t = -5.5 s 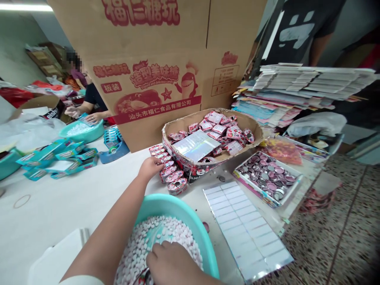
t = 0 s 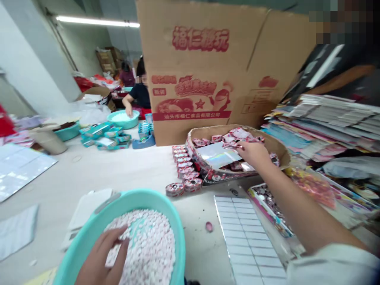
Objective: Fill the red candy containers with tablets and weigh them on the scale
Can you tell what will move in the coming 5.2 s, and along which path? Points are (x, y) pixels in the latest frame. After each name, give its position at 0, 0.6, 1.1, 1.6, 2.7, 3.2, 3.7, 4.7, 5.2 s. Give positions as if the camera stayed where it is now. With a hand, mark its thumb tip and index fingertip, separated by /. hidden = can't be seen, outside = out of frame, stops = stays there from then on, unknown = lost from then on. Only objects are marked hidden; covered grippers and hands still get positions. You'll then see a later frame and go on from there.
red candy container: (234, 147) (90, 229) (94, 234) (104, 237) (116, 252) (120, 253) (123, 254) (118, 256) (119, 251)
right hand: (234, 151)/(235, 149) (127, 221)/(124, 216) (92, 278)/outside unknown

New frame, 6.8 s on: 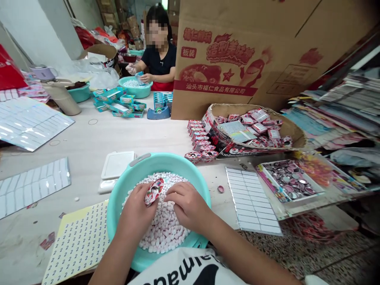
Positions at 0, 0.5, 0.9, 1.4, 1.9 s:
red candy container: (153, 192) (153, 191) (156, 191) (219, 170) (193, 157)
left hand: (155, 195)/(155, 184) (157, 195)/(156, 186) (161, 196)/(155, 180) (156, 188)/(146, 176) (159, 189)/(148, 179)
right hand: (175, 202)/(163, 202) (178, 198)/(164, 182) (168, 202)/(161, 176) (222, 173)/(217, 166) (194, 168)/(190, 156)

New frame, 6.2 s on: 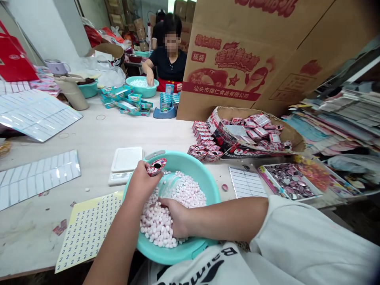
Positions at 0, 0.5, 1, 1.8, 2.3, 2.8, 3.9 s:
red candy container: (156, 167) (159, 180) (170, 190) (172, 190) (174, 193) (173, 192) (168, 190)
left hand: (162, 171)/(150, 169) (160, 185)/(160, 175) (171, 194)/(171, 184) (172, 194)/(172, 184) (172, 198)/(174, 189) (172, 196)/(174, 187) (170, 193)/(172, 183)
right hand: (157, 201)/(146, 208) (188, 165)/(183, 165) (189, 161)/(185, 162) (188, 162)/(182, 164) (191, 160)/(181, 166) (187, 163)/(174, 174) (174, 188)/(167, 185)

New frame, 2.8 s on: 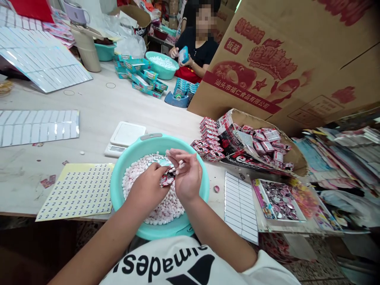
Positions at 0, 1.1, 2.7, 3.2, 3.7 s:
red candy container: (167, 178) (164, 174) hidden hidden (125, 125)
right hand: (193, 153)/(177, 159) (171, 174)/(165, 169) unknown

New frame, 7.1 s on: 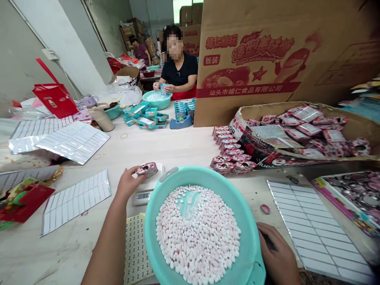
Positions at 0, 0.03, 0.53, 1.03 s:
red candy container: (147, 170) (145, 169) (180, 198) (154, 194)
left hand: (146, 174)/(143, 169) (145, 173)/(142, 168) (170, 203)/(181, 195) (153, 203)/(151, 189)

